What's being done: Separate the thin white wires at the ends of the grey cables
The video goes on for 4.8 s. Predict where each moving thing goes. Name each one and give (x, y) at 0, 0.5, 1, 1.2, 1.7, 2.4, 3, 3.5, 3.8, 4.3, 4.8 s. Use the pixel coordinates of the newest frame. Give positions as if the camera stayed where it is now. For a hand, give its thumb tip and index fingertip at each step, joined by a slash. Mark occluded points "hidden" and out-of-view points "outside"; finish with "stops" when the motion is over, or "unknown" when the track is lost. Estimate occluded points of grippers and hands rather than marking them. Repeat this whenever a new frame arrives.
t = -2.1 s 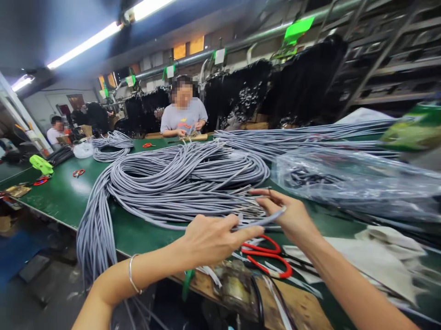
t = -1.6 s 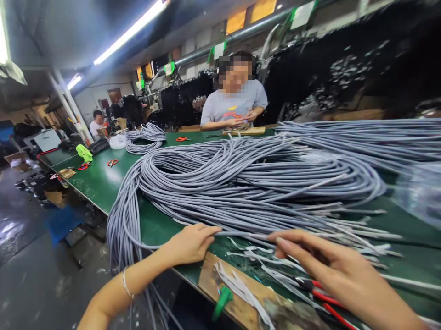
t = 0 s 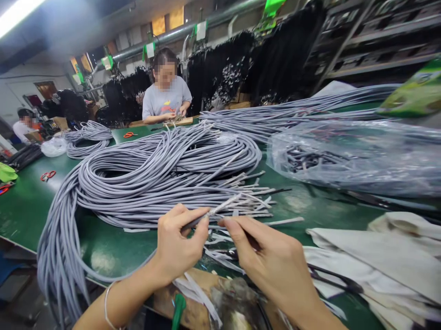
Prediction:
grey cable with thin white wires: (197, 221) (207, 227) (205, 225) (207, 228) (205, 227) (193, 221) (204, 226) (194, 213) (199, 217) (201, 226) (201, 217)
thin dark pick tool: (249, 238) (254, 238) (251, 240) (251, 238) (244, 247) (241, 238) (242, 242) (242, 243) (243, 241) (248, 249) (243, 240)
left hand: (206, 217)/(213, 210) (212, 224)/(219, 215) (209, 222)/(217, 214) (212, 225)/(220, 217) (207, 225)/(216, 217) (204, 215)/(213, 213) (208, 223)/(217, 217) (205, 207)/(215, 214) (212, 214)/(221, 220) (213, 223)/(220, 220) (211, 215)/(220, 218)
right hand: (228, 220)/(219, 230) (228, 219)/(225, 237) (225, 220)/(224, 239) (225, 220)/(223, 243) (222, 224)/(215, 234) (221, 220)/(218, 232) (218, 225)/(217, 240) (226, 224)/(221, 238) (222, 222)/(221, 241) (225, 233)/(219, 248) (224, 223)/(226, 245)

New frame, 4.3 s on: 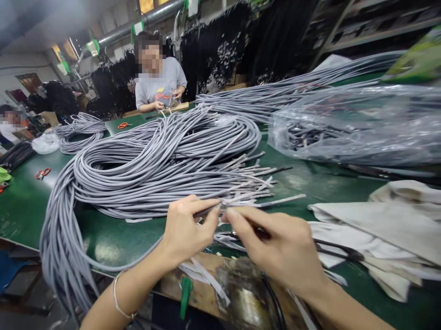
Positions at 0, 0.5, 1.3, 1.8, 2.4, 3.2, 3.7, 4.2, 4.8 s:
grey cable with thin white wires: (205, 211) (204, 202) (197, 200) (204, 203) (200, 208) (201, 212) (198, 206) (200, 200) (195, 196)
thin dark pick tool: (257, 229) (251, 221) (251, 228) (249, 224) (259, 219) (252, 221) (249, 257) (249, 218) (247, 218)
left hand: (217, 207)/(224, 203) (215, 199)/(224, 201) (206, 194)/(217, 201) (220, 195)/(210, 217) (215, 204)/(220, 200) (215, 208)/(221, 207) (201, 204)/(208, 205) (206, 196)/(216, 206) (203, 196)/(211, 202)
right hand: (232, 215)/(226, 230) (230, 205)/(231, 227) (228, 216)/(231, 238) (229, 207)/(236, 232) (234, 204)/(239, 226) (230, 207)/(234, 232) (222, 228)/(225, 249) (229, 203)/(230, 224) (218, 246)/(226, 269)

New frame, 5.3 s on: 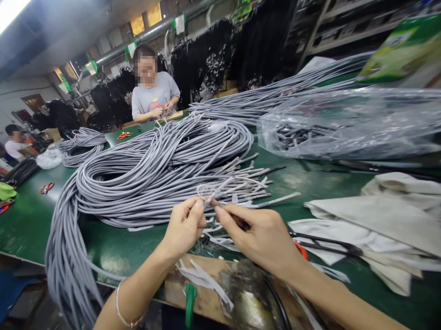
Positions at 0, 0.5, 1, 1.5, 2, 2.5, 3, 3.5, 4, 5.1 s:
grey cable with thin white wires: (203, 204) (204, 209) (193, 199) (196, 203) (208, 212) (200, 206) (185, 202) (194, 212) (206, 208) (219, 219)
thin dark pick tool: (239, 221) (244, 223) (285, 252) (243, 214) (241, 219) (238, 209) (235, 200) (254, 216) hidden (259, 194)
left hand: (212, 197)/(216, 209) (219, 204)/(222, 213) (198, 200)/(203, 202) (197, 200)/(207, 204) (210, 210)/(222, 219) (202, 204)/(206, 223) (197, 197)/(207, 200) (201, 203)/(208, 201) (215, 205)/(214, 220) (235, 217)/(230, 236)
right hand: (218, 208)/(224, 229) (221, 206)/(227, 229) (242, 225)/(237, 245) (228, 202)/(224, 205) (225, 208)/(217, 210) (216, 226)/(217, 236) (214, 206)/(230, 221) (259, 201)/(227, 211) (217, 204)/(222, 194) (225, 201)/(234, 187)

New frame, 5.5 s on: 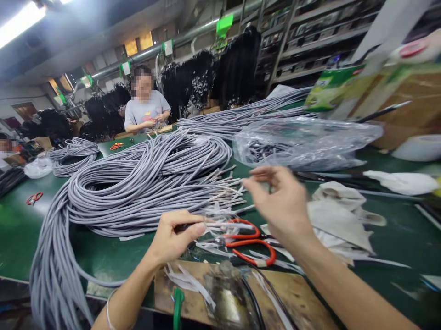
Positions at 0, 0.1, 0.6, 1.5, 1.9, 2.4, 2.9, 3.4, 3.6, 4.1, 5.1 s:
grey cable with thin white wires: (193, 224) (193, 218) (184, 216) (188, 216) (180, 210) (189, 209) (193, 212) (187, 224) (188, 226) (198, 230) (193, 216)
left hand: (213, 225)/(217, 227) (205, 219)/(209, 217) (195, 215)/(194, 210) (202, 215)/(204, 222) (184, 203)/(186, 217) (199, 208)/(197, 214) (202, 207)/(203, 218) (194, 204)/(193, 217) (193, 200)/(191, 216) (191, 201)/(191, 215) (199, 212)/(203, 227)
right hand: (225, 181)/(235, 181) (213, 198)/(220, 198) (212, 206)/(207, 213) (213, 211)/(210, 220) (203, 244)/(211, 258) (194, 217)/(200, 206) (199, 217)/(202, 221) (206, 215)/(207, 226) (199, 225)/(219, 239) (197, 211)/(205, 214) (204, 210)/(203, 215)

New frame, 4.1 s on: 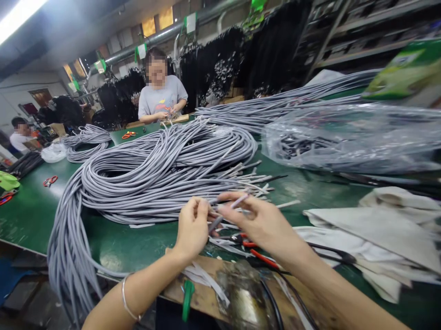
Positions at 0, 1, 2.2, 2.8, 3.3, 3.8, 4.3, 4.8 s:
grey cable with thin white wires: (214, 224) (210, 209) (206, 211) (207, 211) (208, 212) (209, 211) (218, 215) (213, 207)
left hand: (209, 193)/(207, 208) (220, 205)/(220, 221) (208, 211)/(213, 214) (208, 212)/(214, 217) (213, 212)/(216, 219) (212, 213)/(219, 208) (213, 222)/(229, 233) (220, 210)/(199, 211)
right hand: (216, 204)/(223, 209) (223, 204)/(221, 209) (238, 205)/(236, 211) (237, 205)/(233, 212) (229, 201)/(230, 214) (239, 197)/(238, 206) (243, 191)/(241, 202) (347, 144)/(343, 177)

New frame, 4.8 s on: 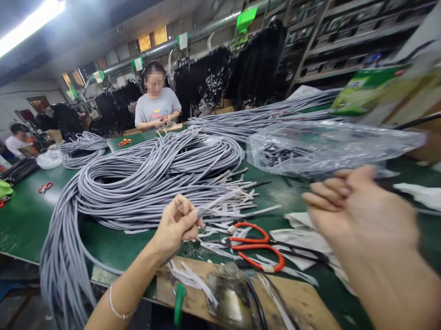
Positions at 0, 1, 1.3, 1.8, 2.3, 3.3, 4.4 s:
left hand: (207, 215)/(190, 216) (211, 213)/(210, 209) (208, 211)/(209, 209) (206, 216)/(214, 214) (205, 216)/(215, 222) (231, 217)/(223, 226) (204, 212)/(209, 216)
right hand: (307, 157)/(309, 185) (215, 209)/(227, 194) (246, 194)/(255, 187) (221, 210)/(222, 218) (212, 207)/(218, 220) (229, 203)/(230, 214) (246, 197)/(239, 201)

